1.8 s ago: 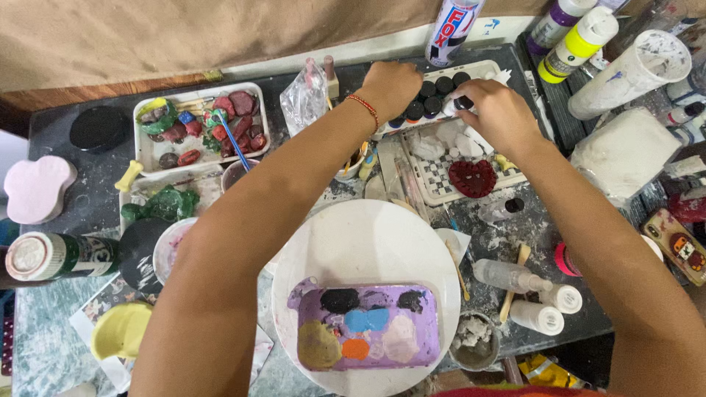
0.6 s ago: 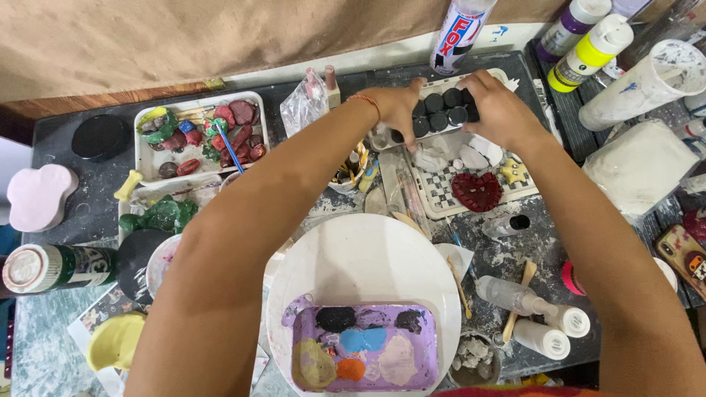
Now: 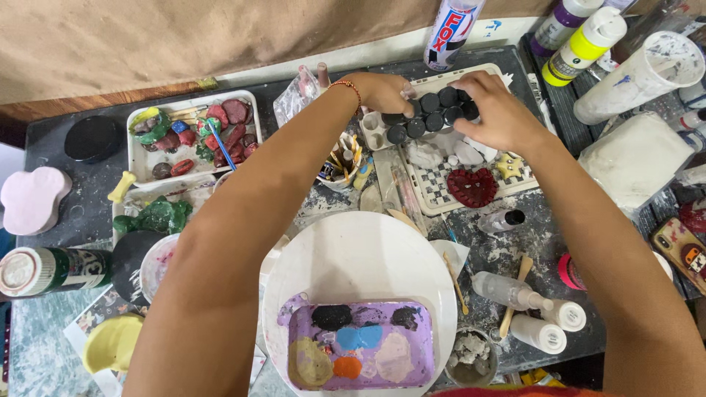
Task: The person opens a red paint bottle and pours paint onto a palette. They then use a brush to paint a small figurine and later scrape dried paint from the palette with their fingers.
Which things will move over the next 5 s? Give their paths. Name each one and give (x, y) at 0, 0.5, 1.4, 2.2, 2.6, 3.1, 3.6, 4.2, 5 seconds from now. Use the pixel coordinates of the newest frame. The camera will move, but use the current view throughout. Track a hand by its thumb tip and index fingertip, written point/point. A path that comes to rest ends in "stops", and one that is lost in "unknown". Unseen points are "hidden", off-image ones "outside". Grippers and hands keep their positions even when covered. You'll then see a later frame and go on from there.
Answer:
small green paint bottle: hidden hidden hidden (456, 87) (463, 100) (464, 102) (464, 104) (467, 110) hidden
left hand: (406, 117)/(410, 98) (398, 126)/(396, 107) (392, 118)/(393, 101) (407, 100)/(407, 97) (431, 115)/(446, 109) (414, 113)/(431, 104) (410, 112)/(431, 100) (412, 108)/(432, 98) (430, 250)/(426, 250)
right hand: (455, 126)/(453, 85) (440, 137)/(431, 95) (446, 133)/(445, 79) (459, 97)/(458, 78) (461, 79)/(462, 72) (464, 84)/(467, 84) (466, 89)/(469, 93) (468, 113)/(470, 85) (458, 283)/(462, 244)

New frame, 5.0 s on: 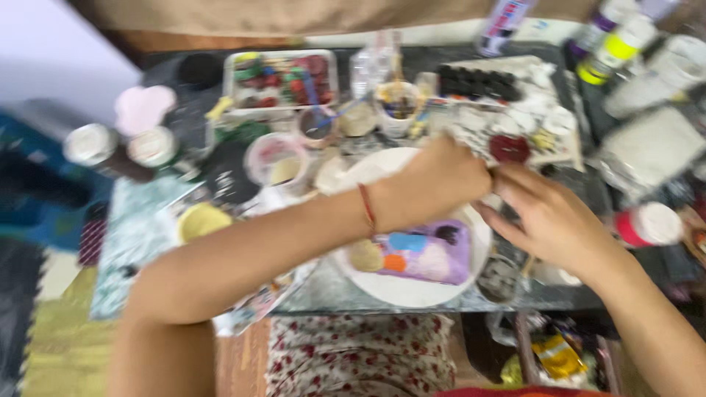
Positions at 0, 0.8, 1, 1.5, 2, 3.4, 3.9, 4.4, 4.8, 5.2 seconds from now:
small red paint bottle: hidden hidden hidden hidden (450, 62) (347, 300) (337, 268) (352, 247) (348, 215) (340, 210)
black cap of the red paint bottle: hidden hidden hidden hidden (466, 54) (362, 287) (351, 259) (364, 243) (371, 209) (375, 203)
left hand: (460, 193)/(457, 194) (400, 94)/(397, 89) (404, 95)/(408, 93) (422, 85)/(423, 81) (448, 74)/(444, 45) (340, 282)/(359, 316) (342, 279)/(353, 261) (346, 238)/(369, 248) (355, 225)/(353, 206) (350, 222)/(341, 202)
right hand: (484, 213)/(489, 182) (477, 109)/(470, 96) (467, 106)/(462, 90) (418, 92)/(425, 86) (466, 43)/(462, 48) (379, 298)/(358, 280) (360, 278)/(344, 245) (376, 255)/(362, 231) (378, 226)/(370, 197) (400, 106)/(402, 98)

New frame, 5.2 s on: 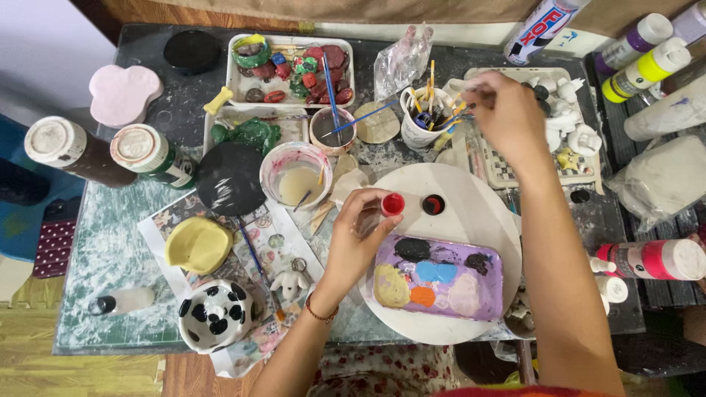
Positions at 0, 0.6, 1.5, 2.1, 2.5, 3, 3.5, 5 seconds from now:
small red paint bottle: (390, 206) (397, 216) stops
yellow paintbrush: (455, 112) (456, 105) (477, 92) (491, 112) (515, 111) (496, 106) (506, 132) (467, 246)
yellow figurine keychain with blue ears: (443, 139) (443, 139) (443, 139) (444, 142) (472, 140) (432, 159) (421, 204) (416, 265)
left hand: (399, 221)/(392, 197) (403, 229)/(394, 204) (406, 232)/(396, 207) (408, 231)/(397, 207) (406, 241)/(402, 202) (421, 204)/(399, 156) (430, 237)/(429, 201) (414, 229)/(451, 257)
right hand: (469, 95)/(471, 86) (472, 91)/(476, 90) (499, 64)/(507, 73) (529, 98)/(513, 104) (556, 98)/(544, 100) (549, 86)/(526, 95) (574, 119)/(546, 125) (456, 272)/(460, 251)

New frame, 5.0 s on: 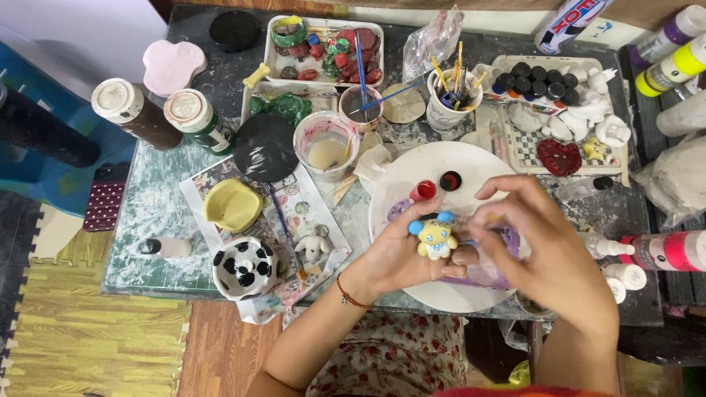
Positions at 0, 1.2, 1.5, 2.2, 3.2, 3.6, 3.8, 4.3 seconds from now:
small red paint bottle: (422, 192) (422, 192) (422, 192) (422, 192) (428, 204) (432, 217) (434, 224) (437, 235)
yellow paintbrush: (485, 221) (105, 236) (119, 233) (146, 237) (498, 251) (502, 268) (507, 272) (489, 281)
yellow figurine keychain with blue ears: (435, 236) (126, 281) (148, 270) hidden (136, 272) stops
left hand: (434, 200)/(469, 227) (148, 294)/(116, 270) (164, 278)/(141, 264) (134, 247)/(112, 232) (426, 217)/(430, 191) (427, 228)/(440, 198) (428, 232)/(441, 202) (430, 245)/(447, 215)
right hand: (473, 237)/(478, 216) (100, 249)/(103, 233) (119, 242)/(127, 233) (109, 226)/(127, 217) (501, 260)/(509, 247) (513, 275)/(504, 266) (516, 280)/(530, 276) (494, 289)/(502, 278)

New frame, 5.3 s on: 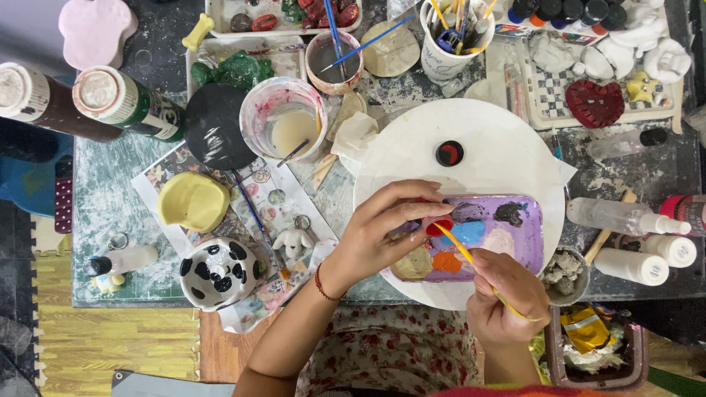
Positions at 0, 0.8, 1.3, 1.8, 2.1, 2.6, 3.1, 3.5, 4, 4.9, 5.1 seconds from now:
small red paint bottle: (437, 227) (435, 221) (439, 213) (426, 201) (419, 193) (414, 184) (410, 179) (406, 173) (408, 172) (406, 200) (409, 202)
black cap of the red paint bottle: (449, 153) (449, 153) (449, 153) (449, 153) (449, 153) (449, 153) (449, 153) (448, 154) (432, 166) (429, 199) (432, 198)
yellow paintbrush: (483, 271) (532, 263) (546, 300) (558, 299) (559, 294) (581, 292) (586, 202) (552, 142) (488, 149) (487, 170) (488, 166)
left hand: (426, 239)/(447, 210) (429, 230)/(445, 204) (429, 220)/(448, 195) (427, 213)/(432, 182) (421, 206)/(423, 175) (417, 198)/(415, 164) (412, 198)/(411, 159) (410, 189)/(400, 153) (409, 191)/(408, 155) (410, 212)/(417, 164) (413, 213)/(419, 162)
right hand: (489, 266)/(484, 255) (560, 268)/(550, 262) (544, 298)/(563, 314) (566, 294)/(573, 310) (573, 293)/(576, 307) (605, 301)/(602, 305) (550, 243)/(554, 224) (452, 169)/(471, 137) (441, 191)/(433, 143) (438, 224)/(417, 188) (436, 234)/(430, 183)

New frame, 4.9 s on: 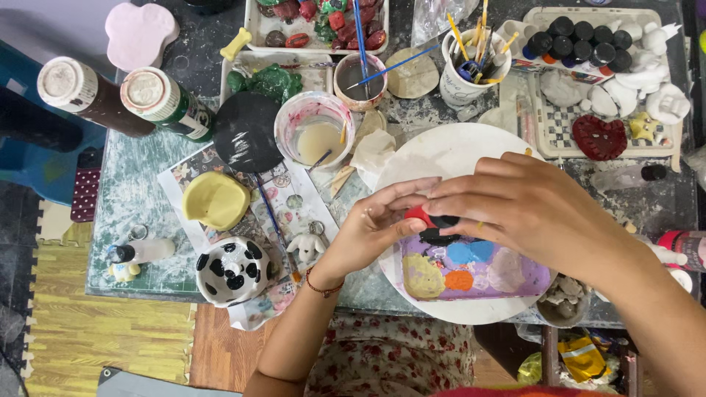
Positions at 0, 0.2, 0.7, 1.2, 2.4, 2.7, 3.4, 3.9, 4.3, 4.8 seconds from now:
small red paint bottle: (420, 216) (423, 218) (424, 202) (427, 198) stops
black cap of the red paint bottle: (443, 216) (446, 216) (448, 201) (433, 193) stops
yellow paintbrush: (502, 193) (503, 189) hidden hidden (515, 151) (506, 164) (516, 172) stops
left hand: (423, 228)/(433, 183) (425, 229)/(435, 181) (428, 219)/(425, 158) (433, 217)/(400, 137) (416, 202)/(397, 143) (414, 201)/(398, 145) (413, 241)/(415, 217) (410, 248)/(410, 220) stops
right hand: (451, 240)/(433, 204) (449, 249)/(446, 201) (455, 227)/(448, 185) (437, 222)/(441, 173) (518, 195)/(503, 167) (519, 207)/(499, 176) (458, 289)/(464, 267) (463, 288)/(468, 272) (453, 286)/(459, 269) (449, 284)/(456, 267)

